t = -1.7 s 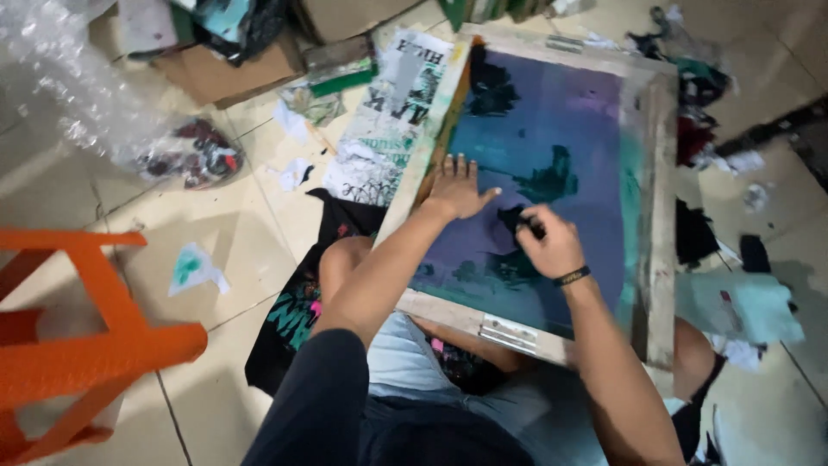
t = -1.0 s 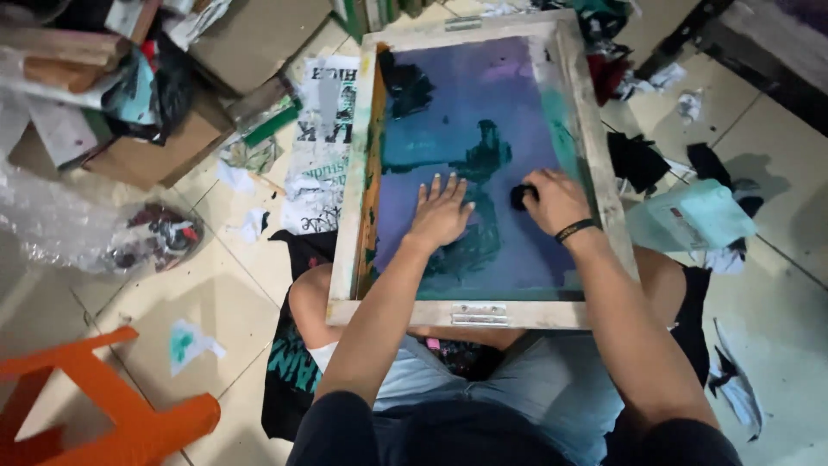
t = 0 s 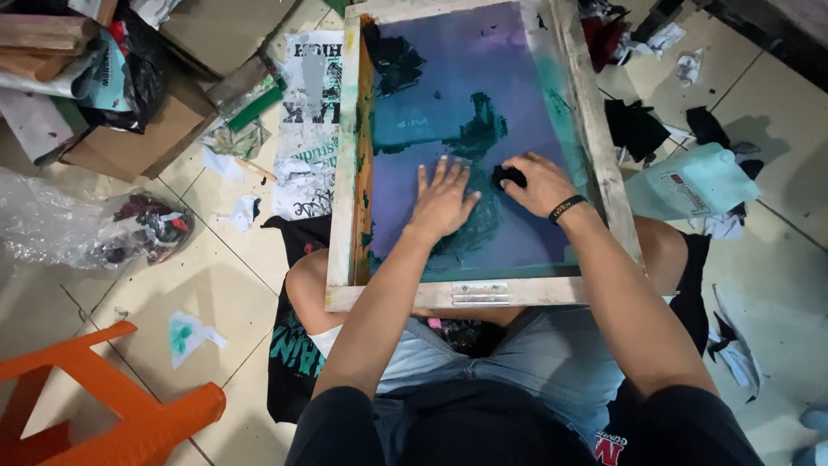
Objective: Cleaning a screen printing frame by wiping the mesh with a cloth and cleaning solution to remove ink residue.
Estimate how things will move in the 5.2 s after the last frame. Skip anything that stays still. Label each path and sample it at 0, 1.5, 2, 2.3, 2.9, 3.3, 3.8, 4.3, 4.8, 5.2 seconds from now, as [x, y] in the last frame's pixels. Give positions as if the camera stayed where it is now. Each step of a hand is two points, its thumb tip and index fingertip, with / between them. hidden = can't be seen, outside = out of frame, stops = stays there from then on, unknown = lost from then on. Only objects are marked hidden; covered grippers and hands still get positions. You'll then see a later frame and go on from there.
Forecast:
black cloth rag: [507, 177] [506, 178] [505, 178] [505, 177] [505, 176] [504, 178] [508, 173] [513, 166] [521, 166] [520, 165]
left hand: [478, 192]/[469, 169] [451, 164]/[455, 172] [454, 160]/[456, 168] [455, 168]/[455, 167] [469, 184]/[460, 159] [477, 195]/[472, 169] [459, 204]/[457, 186] [471, 183]/[455, 157] [431, 166]/[404, 151] [516, 250]/[523, 209]
right hand: [502, 182]/[503, 164] [504, 183]/[504, 165] [502, 185]/[503, 165] [503, 184]/[503, 165] [500, 181]/[503, 164] [502, 183]/[501, 167] [508, 180]/[509, 161] [514, 172]/[520, 155] stops

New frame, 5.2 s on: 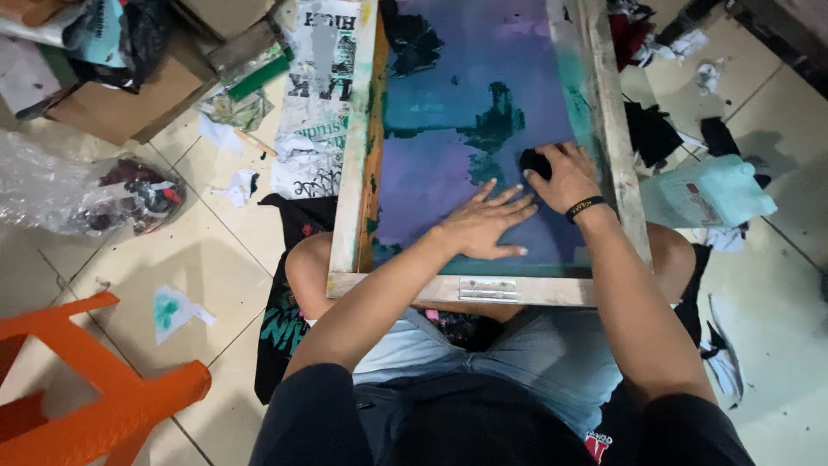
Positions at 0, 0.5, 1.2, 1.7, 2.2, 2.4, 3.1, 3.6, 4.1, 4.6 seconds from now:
black cloth rag: [534, 163] [539, 163] [533, 165] [532, 166] [532, 166] [533, 165] [507, 176] [518, 168] stops
left hand: [527, 250]/[536, 209] [451, 172]/[428, 144] [469, 181]/[462, 156] [488, 199]/[472, 161] [479, 187]/[473, 160] [471, 192]/[488, 176] [480, 212]/[478, 200] [472, 170]/[476, 141] [477, 184]/[476, 166] [476, 185]/[478, 170]
right hand: [532, 170]/[538, 151] [536, 170]/[542, 149] [531, 172]/[536, 151] [529, 175]/[534, 153] [529, 173]/[536, 153] [530, 174]/[536, 151] [505, 184]/[506, 166] [517, 175]/[522, 160] stops

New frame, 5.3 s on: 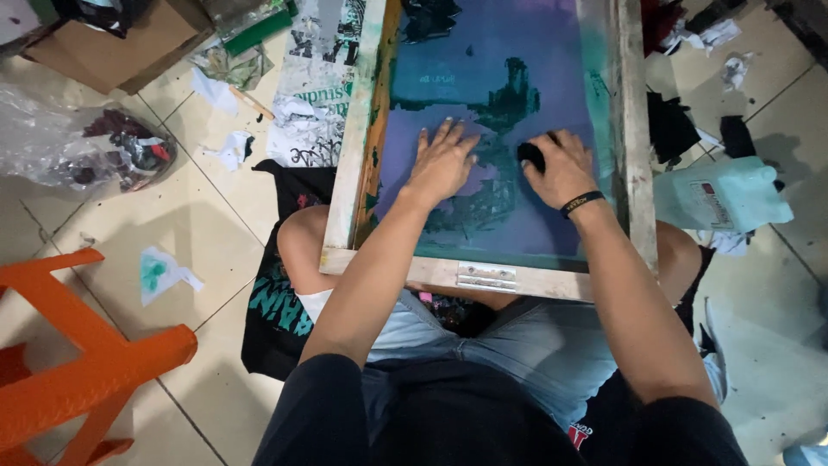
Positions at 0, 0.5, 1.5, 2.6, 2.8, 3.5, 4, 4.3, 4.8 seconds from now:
black cloth rag: [530, 155] [530, 156] [542, 146] [554, 140] [556, 140] [543, 143] [543, 147] [538, 153] [529, 158]
left hand: [473, 156]/[477, 140] [490, 158]/[472, 127] [499, 160]/[487, 129] [529, 195]/[526, 160] [468, 138]/[453, 107] [515, 192]/[520, 159] [516, 189]/[518, 153] [513, 192]/[522, 152] [510, 174]/[518, 156]
right hand: [528, 163]/[532, 145] [525, 164]/[526, 136] [543, 157]/[549, 137] [555, 151]/[562, 128] [554, 152]/[562, 128] [547, 153]/[548, 128] [543, 148]/[541, 133] [535, 157]/[536, 143] [522, 161]/[522, 145]

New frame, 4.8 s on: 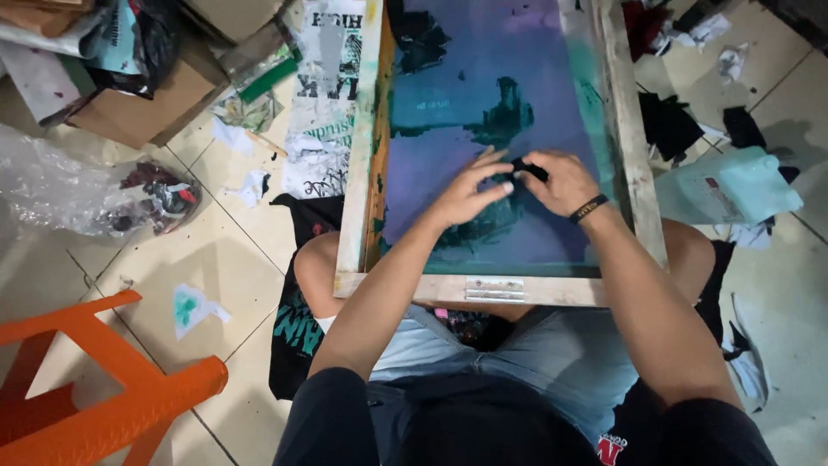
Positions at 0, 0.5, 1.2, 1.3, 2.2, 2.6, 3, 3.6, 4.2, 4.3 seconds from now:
black cloth rag: [529, 170] [545, 150] [525, 162] [526, 161] [563, 149] [473, 159] [538, 153] [541, 156] [568, 146] [565, 148]
left hand: [510, 188]/[517, 169] [493, 180]/[488, 144] [504, 195]/[482, 151] [504, 196]/[483, 151] [508, 201]/[461, 152] [498, 204]/[459, 154] [487, 182]/[465, 153] [469, 172]/[468, 149] [529, 228]/[530, 184] [536, 238]/[539, 186]
right hand: [523, 173]/[521, 159] [542, 151]/[540, 137] [531, 170]/[527, 164] [530, 166]/[534, 156] [566, 151]/[563, 148] [471, 159]/[467, 160] [547, 150]/[536, 144] [551, 151]/[535, 150] [572, 144]/[562, 134] [568, 145]/[561, 135]

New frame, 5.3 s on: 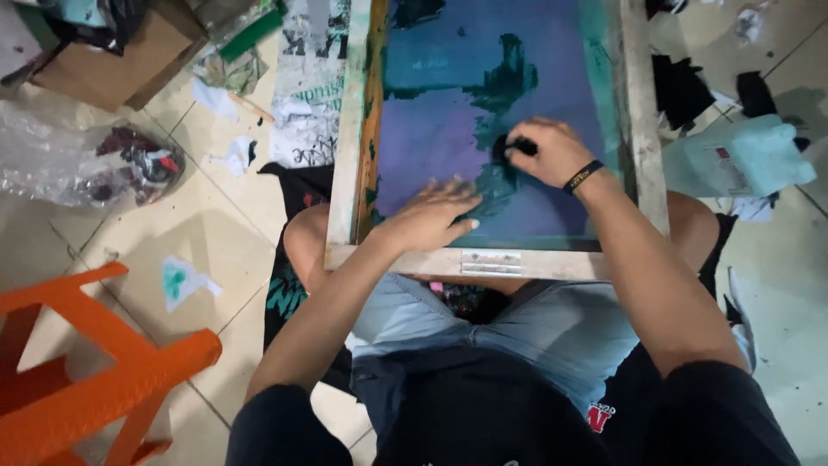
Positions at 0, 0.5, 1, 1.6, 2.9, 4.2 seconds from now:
black cloth rag: [514, 149] [535, 191] [757, 150] hidden [471, 172] [462, 198]
pale blue plastic jug: [737, 157] [737, 157] [764, 165] [718, 174] [561, 140] [536, 140]
left hand: [479, 223]/[482, 199] [535, 180]/[542, 169] [764, 131]/[774, 124] [772, 157]/[786, 122] [475, 172]/[478, 149] [469, 206]/[480, 180]
right hand: [511, 152]/[508, 137] [640, 168]/[636, 148] [779, 185]/[813, 164] [697, 174]/[749, 162] [566, 160]/[592, 121] [520, 202]/[515, 206]

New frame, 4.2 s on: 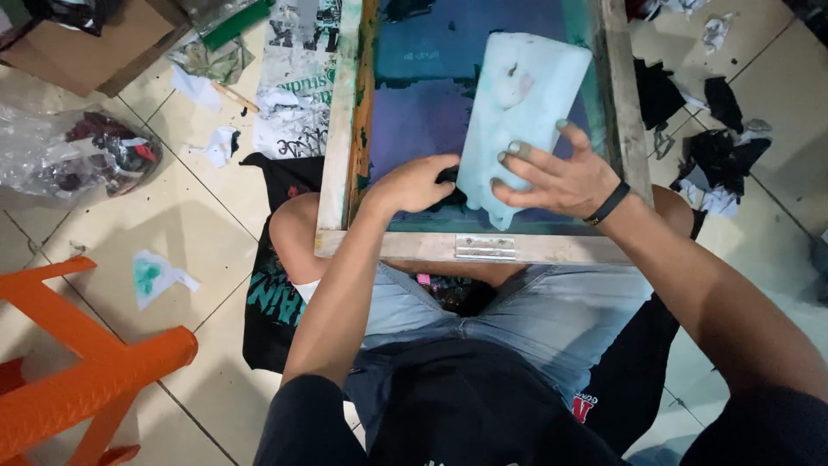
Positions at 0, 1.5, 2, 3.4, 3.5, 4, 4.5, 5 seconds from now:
black cloth rag: [448, 177] [462, 135] [556, 78] [492, 81] [486, 91] [507, 121] [506, 111] [511, 152]
pale blue plastic jug: [520, 119] [542, 110] [636, 55] [708, 128] stops
left hand: [455, 185]/[466, 161] [466, 136]/[486, 128] [550, 84]/[557, 43] [478, 57]/[488, 56] [475, 75]/[488, 64] [407, 91]/[418, 82] [455, 124]/[462, 114] [477, 147]/[487, 133]
right hand: [505, 177]/[500, 182] [543, 145]/[553, 108] [607, 97]/[678, 48] [502, 82]/[497, 46] [501, 88]/[499, 60] [500, 118]/[494, 97] [518, 114]/[508, 111] [525, 150]/[510, 141]

